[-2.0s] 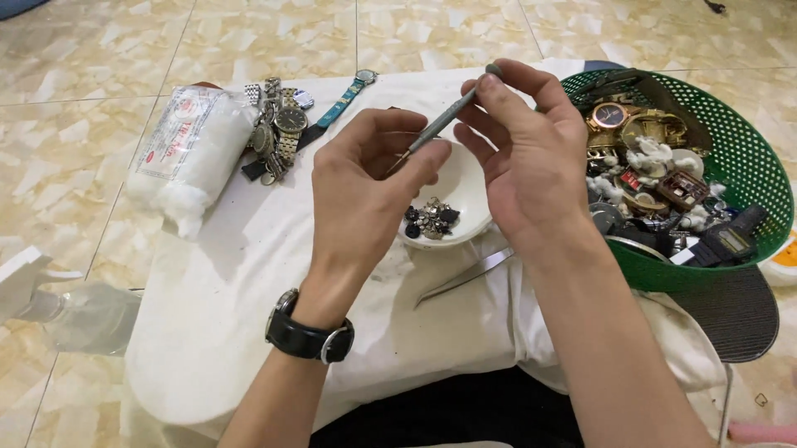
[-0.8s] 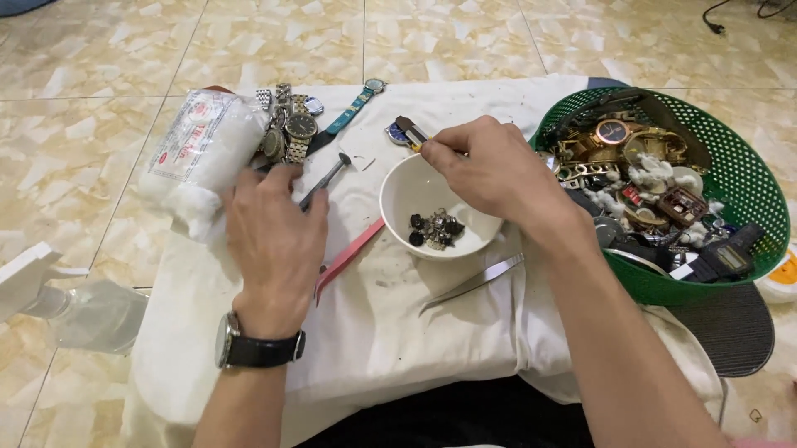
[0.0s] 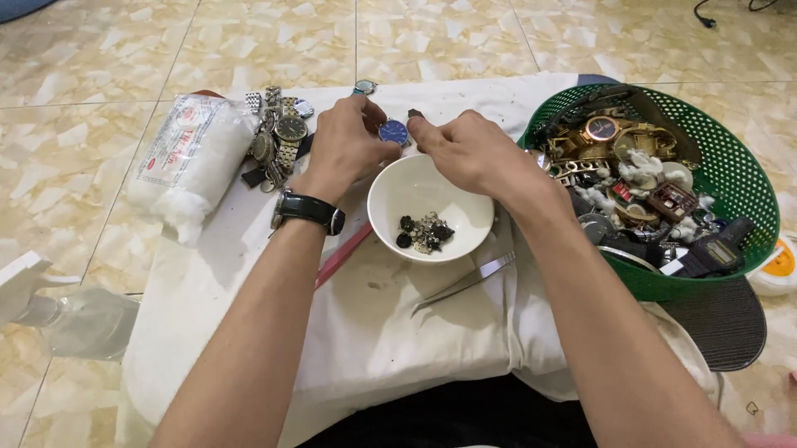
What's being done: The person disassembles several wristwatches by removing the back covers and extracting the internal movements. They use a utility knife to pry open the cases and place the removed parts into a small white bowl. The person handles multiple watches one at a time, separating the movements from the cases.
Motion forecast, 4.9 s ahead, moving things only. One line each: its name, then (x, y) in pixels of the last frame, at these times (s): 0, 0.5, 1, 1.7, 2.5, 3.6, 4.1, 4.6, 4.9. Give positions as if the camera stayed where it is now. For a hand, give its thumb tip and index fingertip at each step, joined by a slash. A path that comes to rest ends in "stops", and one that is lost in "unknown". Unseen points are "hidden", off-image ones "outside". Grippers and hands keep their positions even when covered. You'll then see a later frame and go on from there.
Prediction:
round blue watch dial: (394, 132) (432, 99) (648, 195) (694, 239) (609, 156) (554, 147) (559, 148) stops
teal strap watch: (360, 91) (360, 91) (360, 91) (360, 91) (360, 91) (360, 91) (368, 106) (406, 67) (442, 73)
left hand: (400, 152)/(380, 121) (427, 101)/(406, 77) (664, 221)/(637, 177) (682, 265)/(677, 211) (599, 167)/(590, 148) (430, 115)/(433, 94) (351, 136)/(352, 126) (377, 66)/(404, 74) (380, 78)/(411, 91)
right hand: (420, 123)/(439, 183) (456, 100)/(447, 90) (672, 187)/(655, 177) (714, 231)/(695, 215) (616, 153)/(609, 142) (573, 138)/(561, 140) (540, 105)/(537, 106) (432, 131)/(424, 63) (497, 87)/(492, 74)

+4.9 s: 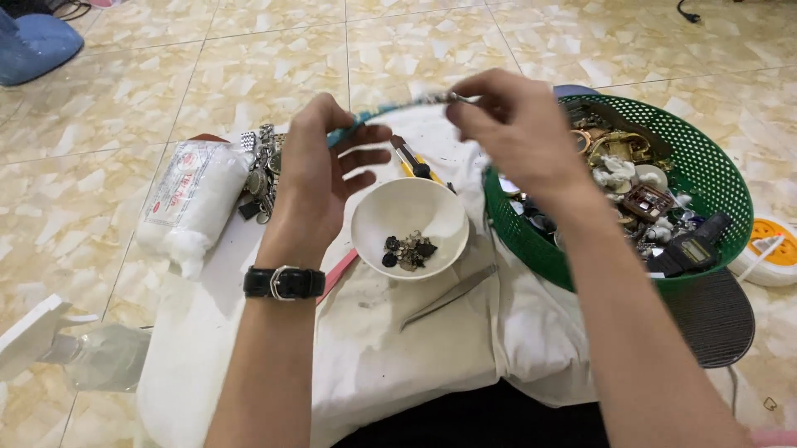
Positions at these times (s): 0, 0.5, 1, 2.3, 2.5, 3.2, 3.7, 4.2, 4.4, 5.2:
teal strap watch: (389, 108) (585, 120) (586, 133) stops
bronze-toned metal watch: (260, 183) (260, 183) (260, 183) (275, 175) (277, 174) (362, 127) (351, 164) (356, 160) (358, 149) (348, 152)
dark-dial steel bracelet watch: (289, 162) (289, 162) (289, 162) (289, 162) (289, 162) (294, 163) (297, 165) (304, 169) (303, 163) (313, 169)
left hand: (337, 115)/(369, 123) (524, 150)/(519, 150) (524, 150)/(527, 153) (282, 193)/(277, 156) (297, 189)/(272, 169) (375, 126)/(337, 100) (310, 187)/(287, 167) (314, 192)/(292, 176) (312, 176)/(304, 168) (318, 221)/(314, 214)
right hand: (452, 111)/(448, 98) (655, 92)/(653, 81) (637, 126)/(624, 115) (448, 148)/(437, 141) (454, 154)/(441, 144) (359, 154)/(362, 131) (356, 170)/(359, 168) (349, 111)/(360, 119) (342, 104)/(346, 113) (360, 161)/(364, 161)

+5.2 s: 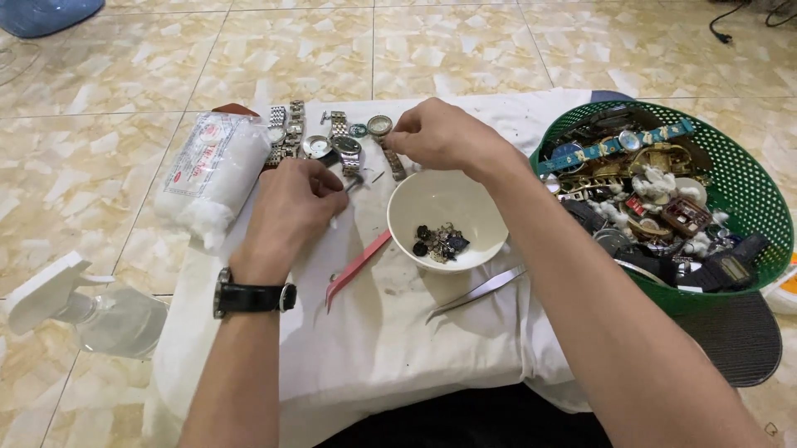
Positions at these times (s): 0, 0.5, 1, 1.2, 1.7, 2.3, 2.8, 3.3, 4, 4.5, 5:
gray precision screwdriver: (347, 189) (388, 129) (423, 132) (433, 128) (437, 126) (429, 141) (438, 135) (408, 153) (438, 142) (440, 145) (444, 146)
plastic bag of cotton wool: (212, 174) (212, 174) (212, 174) (212, 174) (212, 174) (212, 174) (212, 174) (212, 174) (237, 159) (293, 227) (295, 233)
brown leather strap: (234, 109) (234, 109) (234, 109) (234, 109) (234, 109) (234, 109) (234, 109) (234, 109) (234, 109) (234, 109) (239, 135)
left hand: (344, 201)/(339, 194) (372, 157)/(375, 150) (391, 160)/(385, 140) (389, 152)/(385, 142) (388, 150)/(390, 147) (416, 165)/(410, 142) (416, 154)/(416, 153) (379, 162)/(382, 169) (291, 149)/(252, 114) (345, 229)/(279, 203) (270, 160)/(237, 164)
right hand: (392, 143)/(394, 144) (408, 111)/(402, 100) (478, 109)/(473, 96) (491, 108)/(488, 94) (489, 105)/(488, 86) (478, 113)/(478, 110) (478, 117)/(473, 112) (459, 130)/(455, 145) (474, 128)/(470, 120) (472, 127)/(467, 118) (469, 121)/(470, 115)

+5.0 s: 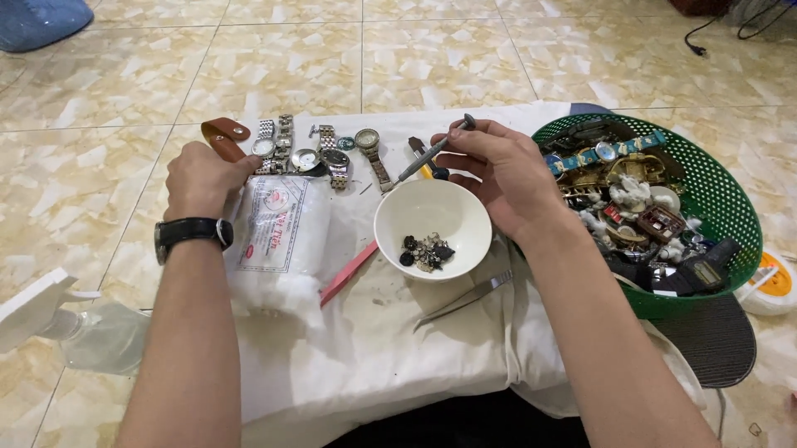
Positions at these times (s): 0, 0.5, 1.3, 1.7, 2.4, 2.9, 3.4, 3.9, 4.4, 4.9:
gray precision screwdriver: (426, 157) (429, 157) (452, 140) (462, 153) (428, 161) (425, 150) (432, 135) (457, 112) (407, 174) (368, 220)
brown leather strap: (228, 144) (236, 141) (241, 77) (380, 165) (380, 192) (387, 182) (392, 176) (371, 149) (247, 137) (253, 140)
left hand: (260, 169)/(227, 173) (250, 165)/(228, 171) (254, 108)/(240, 94) (366, 192)/(353, 176) (406, 171)/(414, 168) (405, 173)/(405, 167) (379, 188)/(380, 169) (366, 177)/(363, 171) (259, 157)/(245, 162) (261, 151)/(259, 158)
right hand: (451, 133)/(453, 127) (452, 135)/(454, 126) (487, 120)/(478, 110) (493, 128)/(483, 114) (454, 139)/(454, 109) (462, 132)/(457, 116) (468, 131)/(481, 119) (497, 116)/(508, 105) (432, 153)/(429, 148) (422, 164)/(412, 167)

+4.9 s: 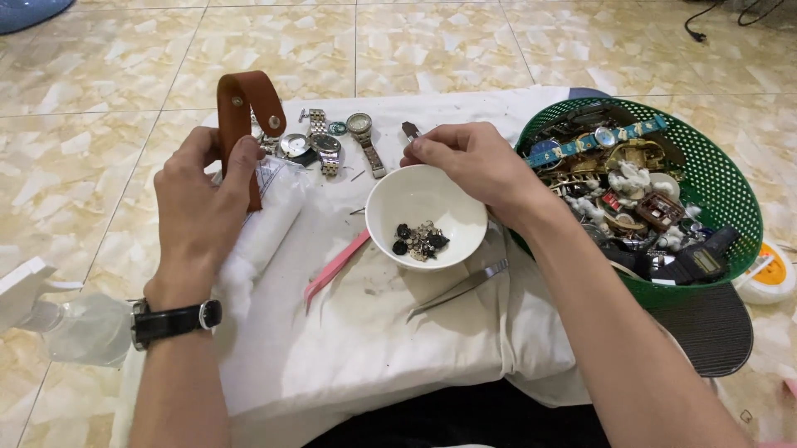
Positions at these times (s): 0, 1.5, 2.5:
plastic bag of cotton wool: (258, 236) (238, 210) (238, 210)
brown leather strap: (237, 124) (157, 109) (282, 132)
small white bowl of watch parts: (426, 218) (294, 176) (310, 176)
left hand: (248, 138)/(246, 146) (183, 123)/(186, 128) (293, 148)/(280, 132)
right hand: (417, 152)/(406, 155) (284, 234)/(277, 125) (367, 262)/(359, 254)

